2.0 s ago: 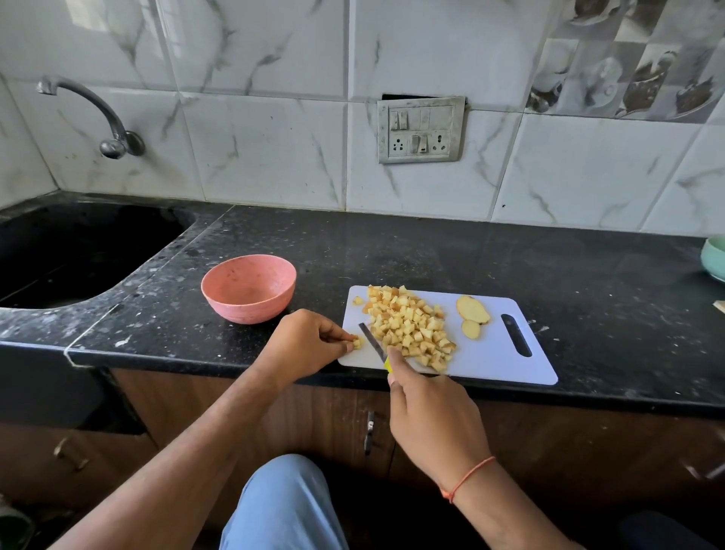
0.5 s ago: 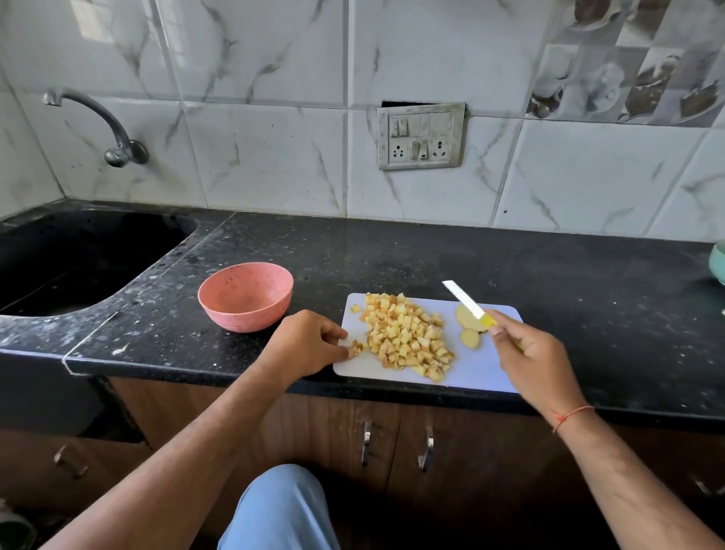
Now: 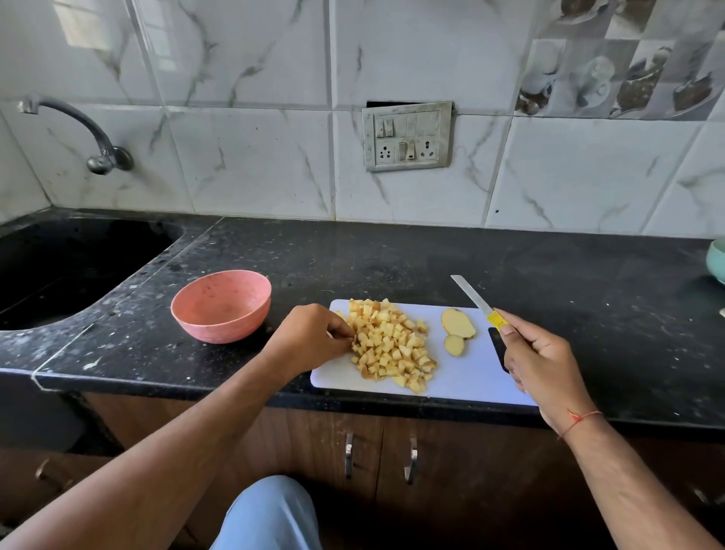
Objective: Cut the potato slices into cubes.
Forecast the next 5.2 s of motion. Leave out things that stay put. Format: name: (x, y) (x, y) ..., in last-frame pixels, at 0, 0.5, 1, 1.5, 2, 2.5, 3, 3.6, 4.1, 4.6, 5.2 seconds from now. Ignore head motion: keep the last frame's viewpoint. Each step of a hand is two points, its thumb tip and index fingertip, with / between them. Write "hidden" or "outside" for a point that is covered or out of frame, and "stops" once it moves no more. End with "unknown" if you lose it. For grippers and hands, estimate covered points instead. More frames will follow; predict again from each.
yellow-handled knife: (495, 318) (506, 315) (510, 314) (508, 314) (482, 323) (366, 391) (382, 378) (373, 382) (407, 354) (377, 359) (340, 356)
large potato slice: (458, 323) (458, 323) (462, 320) (401, 332) (328, 348) (317, 346) (326, 353) (321, 352) (329, 354) stops
left hand: (349, 340)/(356, 338) (409, 301)/(414, 298) (460, 328)/(453, 304) (361, 309)/(367, 304) (331, 362)/(335, 322) (336, 367)/(330, 317) (331, 374)/(328, 326) (325, 371)/(322, 323) (332, 375)/(324, 320) (330, 377)/(324, 335) (334, 374)/(323, 339)
right hand: (508, 327)/(498, 308) (517, 325)/(509, 307) (522, 325)/(516, 308) (521, 324)/(510, 310) (493, 331)/(477, 328) (371, 406)/(364, 376) (388, 392)/(384, 363) (381, 424)/(378, 387) (415, 362)/(409, 344) (381, 370)/(378, 339) (355, 378)/(347, 329)

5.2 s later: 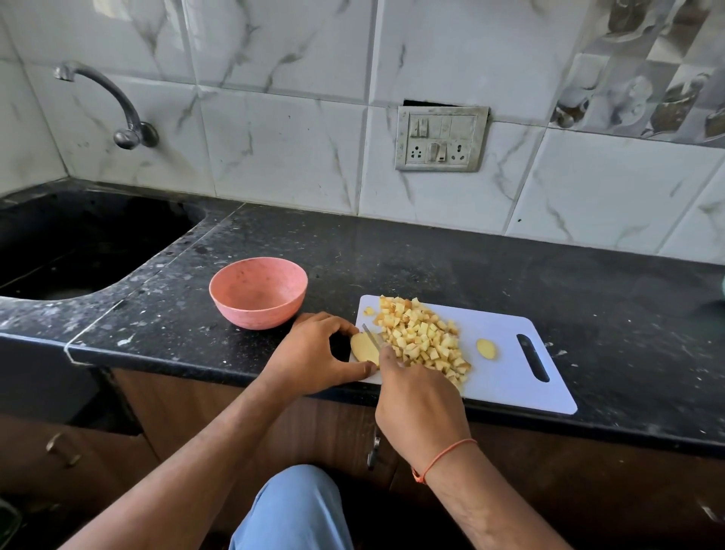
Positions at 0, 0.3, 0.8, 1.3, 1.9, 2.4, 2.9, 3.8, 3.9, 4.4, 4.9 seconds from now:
yellow-handled knife: (382, 352) (391, 375) (413, 392) (380, 355) (396, 385) (416, 410) (382, 363) (388, 383) (398, 395) (442, 409) (422, 398)
left hand: (371, 369)/(357, 334) (373, 369)/(357, 335) (373, 373)/(358, 332) (369, 368)/(356, 335) (369, 367)/(356, 335) (369, 367)/(356, 334) (365, 360)/(354, 338) (367, 360)/(354, 342) (367, 361)/(354, 343) (366, 361)/(390, 331) (365, 362)/(389, 329)
right hand: (397, 374)/(389, 326) (404, 401)/(397, 346) (424, 407)/(414, 355) (388, 373)/(382, 329) (407, 410)/(399, 355) (431, 427)/(421, 365) (392, 380)/(383, 335) (406, 411)/(395, 354) (420, 421)/(405, 362) (453, 429)/(451, 370) (429, 419)/(429, 366)

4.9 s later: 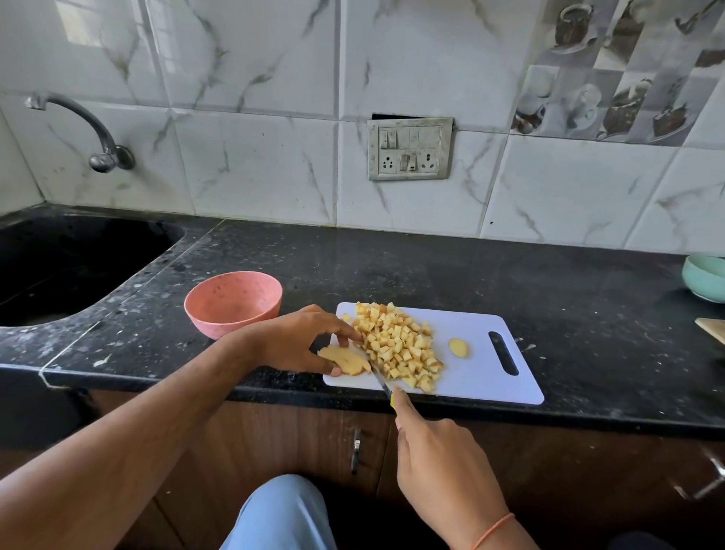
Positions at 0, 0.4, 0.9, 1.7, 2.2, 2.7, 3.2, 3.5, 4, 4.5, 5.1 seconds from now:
yellow-handled knife: (392, 397) (375, 381) (379, 373) (366, 380) (377, 378) (353, 360) (370, 382) (347, 361) (373, 403) (342, 367) (357, 394)
left hand: (340, 367)/(363, 334) (341, 382)/(333, 350) (337, 375)/(332, 342) (343, 369)/(334, 343) (342, 370)/(332, 343) (338, 367)/(332, 348) (338, 368)/(331, 346) (338, 368)/(330, 348) (341, 368)/(333, 343) (328, 369)/(327, 349) (331, 370)/(328, 351)
right hand: (399, 416)/(397, 365) (385, 402)/(380, 353) (383, 389)/(381, 346) (381, 416)/(374, 359) (386, 404)/(381, 352) (367, 387)/(360, 340) (379, 407)/(372, 352) (360, 384)/(352, 340) (385, 430)/(380, 369) (354, 390)/(348, 344) (373, 437)/(366, 375)

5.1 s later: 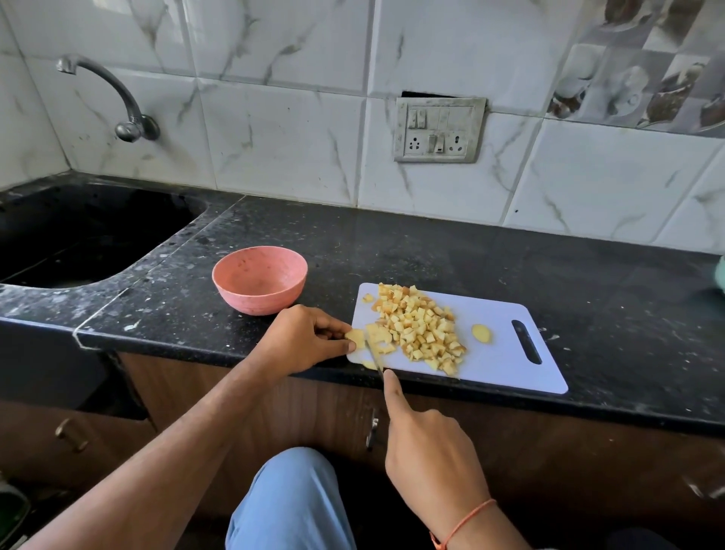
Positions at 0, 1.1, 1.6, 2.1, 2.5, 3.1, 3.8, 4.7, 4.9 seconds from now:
yellow-handled knife: (383, 372) (378, 350) (411, 377) (391, 360) (396, 364) (401, 367) (398, 358) (381, 353) (375, 348)
left hand: (354, 347)/(352, 329) (365, 341)/(358, 324) (367, 343)/(355, 321) (363, 345)/(355, 323) (361, 344)/(354, 323) (352, 345)/(355, 323) (362, 347)/(356, 329) (371, 349)/(358, 333) (370, 348)/(357, 332)
right hand: (398, 414)/(392, 354) (391, 375)/(386, 327) (425, 400)/(420, 346) (399, 373)/(395, 330) (404, 378)/(403, 332) (410, 385)/(406, 335) (405, 372)/(401, 331) (389, 375)/(387, 329) (385, 370)/(380, 326)

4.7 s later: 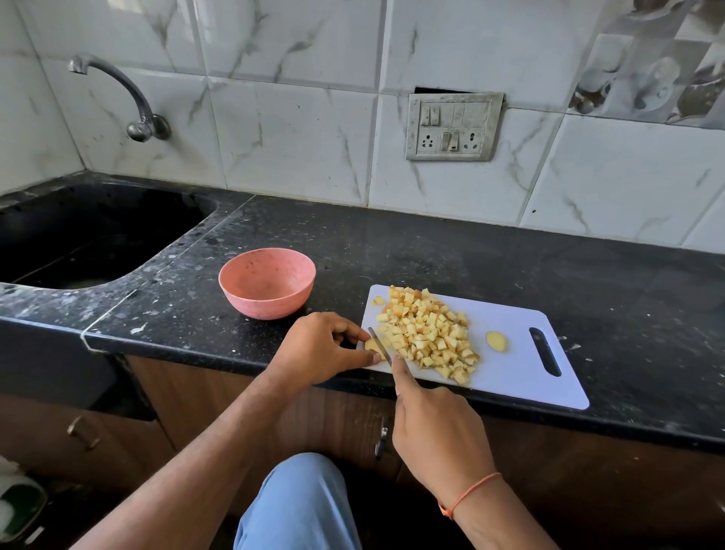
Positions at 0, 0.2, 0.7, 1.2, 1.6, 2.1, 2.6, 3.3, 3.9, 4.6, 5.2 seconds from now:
yellow-handled knife: (391, 363) (385, 357) (422, 396) (407, 377) (405, 368) (387, 364) (384, 364) (515, 313) (544, 312) (556, 311) (582, 342)
left hand: (381, 357)/(367, 339) (379, 356)/(366, 339) (377, 352)/(366, 333) (372, 354)/(365, 336) (373, 355)/(365, 336) (371, 352)/(364, 336) (371, 351)/(364, 338) (376, 348)/(371, 329) (388, 319)/(385, 322) (490, 345)/(491, 316) (487, 345)/(515, 330)
right hand: (399, 386)/(397, 337) (395, 381)/(390, 334) (439, 424)/(434, 361) (416, 397)/(414, 345) (412, 388)/(411, 339) (393, 387)/(393, 336) (401, 402)/(393, 345) (526, 333)/(522, 294) (553, 329)/(548, 300) (563, 326)/(560, 300) (588, 358)/(587, 333)

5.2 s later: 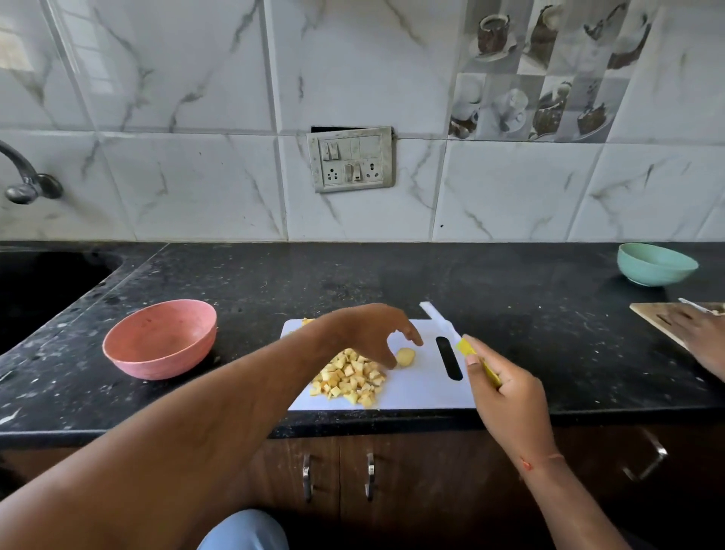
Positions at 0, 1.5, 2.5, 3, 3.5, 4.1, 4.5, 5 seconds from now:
yellow-handled knife: (464, 346) (442, 370) (430, 367) (468, 390) (464, 376) (430, 385) (417, 378) (435, 399)
left hand: (392, 362)/(418, 343) (406, 369)/(416, 355) (404, 373)/(413, 359) (404, 371)/(413, 356) (400, 360)/(404, 349) (399, 362)/(402, 359) (396, 355)/(403, 355) (393, 358)/(400, 354)
right hand: (470, 359)/(468, 336) (455, 374)/(441, 353) (445, 372)/(430, 344) (486, 402)/(467, 375) (475, 391)/(466, 362) (437, 397)/(433, 364) (427, 404)/(424, 358) (440, 421)/(440, 374)

